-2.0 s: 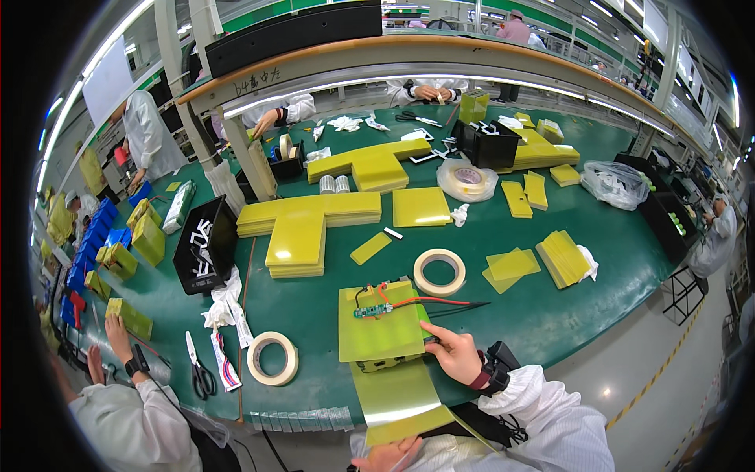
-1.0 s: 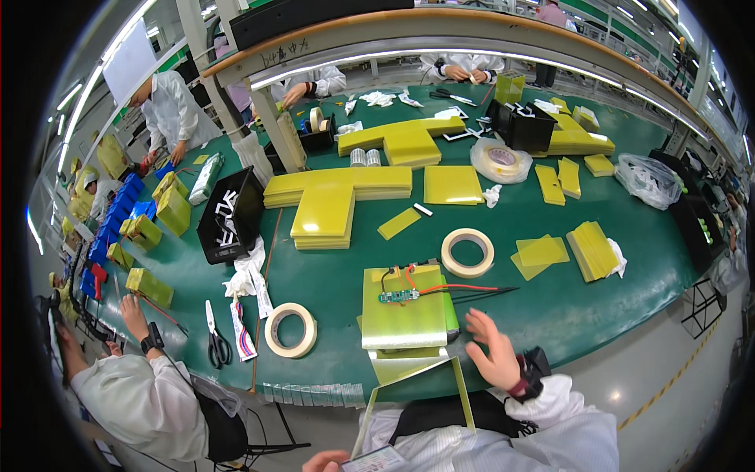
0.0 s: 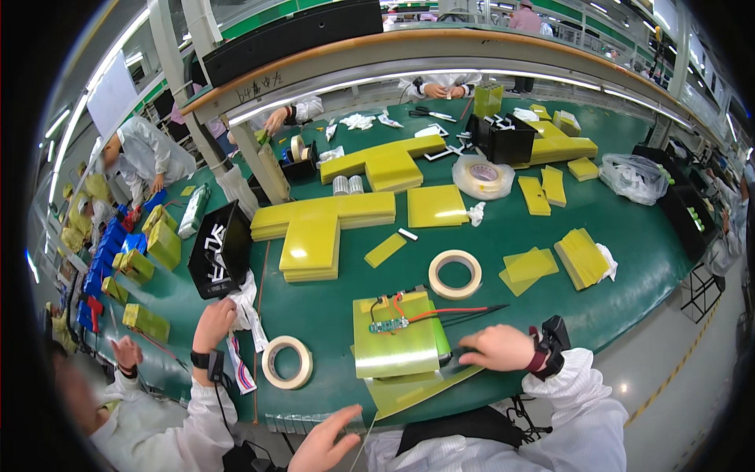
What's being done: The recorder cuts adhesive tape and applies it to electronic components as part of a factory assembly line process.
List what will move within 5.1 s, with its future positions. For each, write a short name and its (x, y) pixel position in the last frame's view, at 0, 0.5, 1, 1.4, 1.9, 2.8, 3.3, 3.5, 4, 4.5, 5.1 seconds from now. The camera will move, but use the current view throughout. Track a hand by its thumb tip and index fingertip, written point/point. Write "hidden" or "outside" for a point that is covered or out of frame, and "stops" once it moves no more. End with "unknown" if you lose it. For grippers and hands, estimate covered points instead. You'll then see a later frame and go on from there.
T-shaped translucent yellow insulation sheet: (408, 389) (406, 393) (406, 393) (406, 393) (406, 393) (406, 393) (406, 393) (406, 393) (406, 393) (406, 393) (415, 411)
left hand: (360, 439)/(359, 413) (333, 369)/(346, 364) (333, 379)/(350, 371) (342, 382)/(357, 378) (346, 383)/(360, 377) (339, 369)/(359, 358) (347, 356)/(377, 348) (345, 357)/(372, 348) (348, 360)/(371, 350) (348, 377)/(359, 363) (390, 443)/(378, 435)
right hand: (464, 361)/(466, 346) (447, 349)/(441, 326) (442, 377)/(432, 321) (449, 372)/(437, 294) (451, 364)/(435, 296) (455, 359)/(431, 303) (430, 352)/(426, 317) (430, 360)/(425, 319) (425, 369)/(420, 320) (424, 358)/(424, 316) (420, 352)/(418, 319)

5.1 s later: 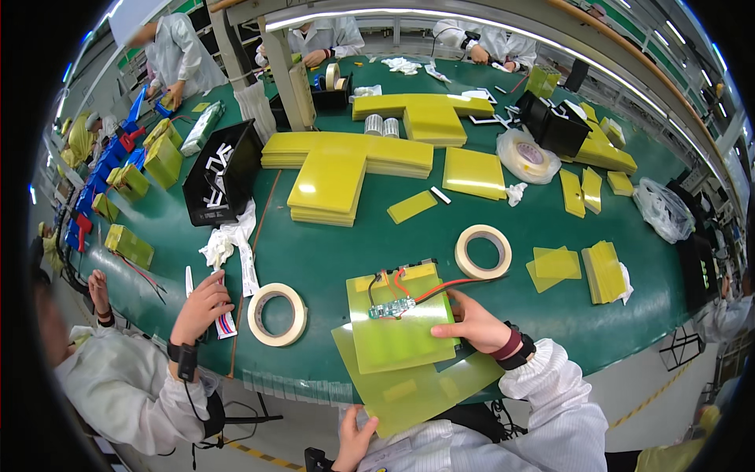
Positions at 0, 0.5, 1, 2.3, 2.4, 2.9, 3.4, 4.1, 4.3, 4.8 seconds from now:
green battery pack with yellow cover, circuit board and wires: (401, 319) (400, 321) (397, 323) (437, 308) (433, 310) (432, 314) (431, 314) (428, 312) (424, 312) (419, 313)
T-shaped translucent yellow insulation sheet: (405, 388) (406, 391) (404, 392) (428, 367) stops
left hand: (370, 416)/(358, 404) (382, 423)/(358, 417) (379, 425)/(358, 415) (396, 380)/(380, 348) (395, 376)/(379, 352) (383, 368)/(378, 342) (395, 375)/(390, 339) (379, 371)/(386, 358) stops
right hand: (432, 331)/(433, 291) (430, 332)/(426, 300) (430, 339)/(423, 301) (474, 317)/(466, 290) (468, 317)/(460, 292) (463, 319)/(455, 291) (481, 320)/(472, 293) (470, 350)/(481, 304) (467, 350)/(477, 302) (462, 353)/(472, 306)

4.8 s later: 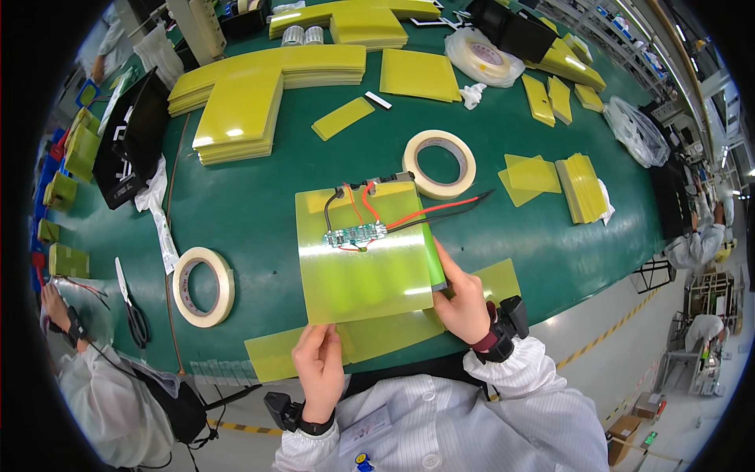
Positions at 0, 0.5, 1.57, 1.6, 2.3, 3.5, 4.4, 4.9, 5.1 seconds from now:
left hand: (331, 333)/(332, 314) (329, 333)/(325, 306) (254, 423)/(287, 352) (258, 421)/(288, 350) (324, 332)/(322, 299) (330, 331)/(327, 298) (329, 334)/(324, 297) (329, 335)/(315, 296) (323, 343)/(293, 302)
right hand: (429, 292)/(434, 233) (422, 292)/(433, 231) (476, 397)/(476, 269) (474, 389)/(476, 273) (425, 292)/(433, 246) (432, 287)/(433, 242) (432, 288)/(433, 245) (423, 294)/(434, 246) (411, 307)/(431, 253)

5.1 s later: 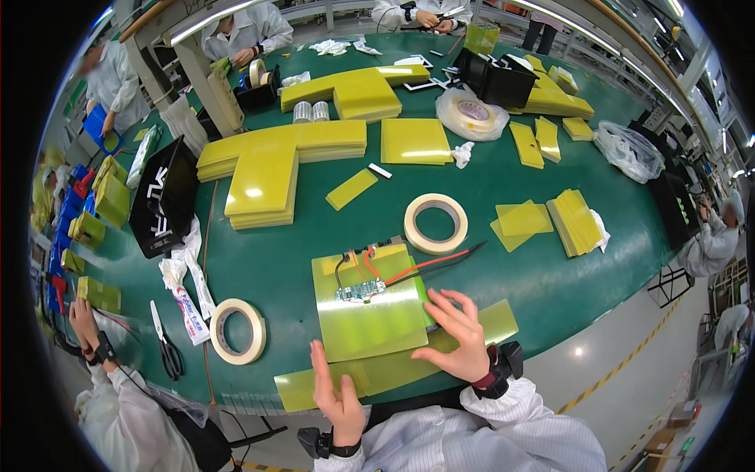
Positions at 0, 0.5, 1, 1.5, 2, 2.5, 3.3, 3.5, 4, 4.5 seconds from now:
left hand: (341, 380)/(315, 345) (353, 373)/(337, 346) (344, 360)/(337, 343) (339, 360)/(333, 343) (343, 362)/(336, 343) (342, 361)/(338, 343) (343, 365)/(333, 347) (367, 386)/(337, 345) (375, 398)/(338, 343) (372, 397)/(334, 342)
right hand: (416, 348)/(430, 302) (420, 340)/(427, 309) (417, 340)/(424, 310) (416, 342)/(422, 311) (416, 338)/(422, 309) (424, 333)/(424, 308) (427, 330)/(424, 312) (425, 333)/(424, 311) (438, 381)/(425, 310) (527, 368)/(474, 300)

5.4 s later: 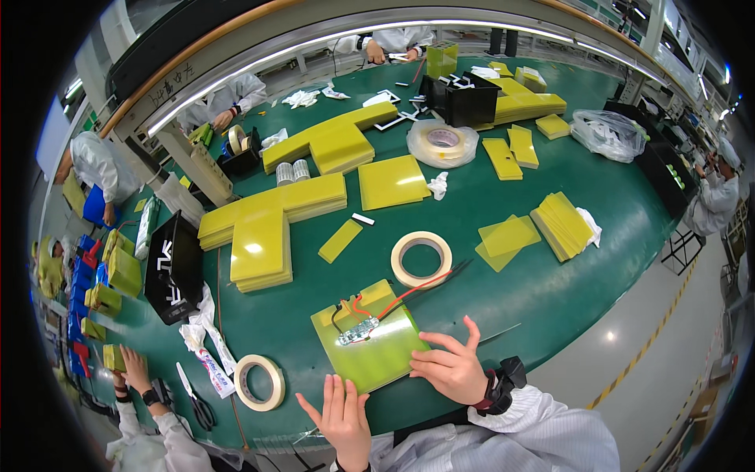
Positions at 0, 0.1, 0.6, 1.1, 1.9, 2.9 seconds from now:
left hand: (365, 396)/(349, 384) (365, 397)/(349, 385) (368, 394)/(354, 383) (369, 395)/(353, 383) (374, 394)/(354, 373) (371, 393)/(347, 355)
right hand: (415, 376)/(414, 365) (414, 375)/(414, 366) (418, 372)/(417, 364) (426, 369)/(420, 360) stops

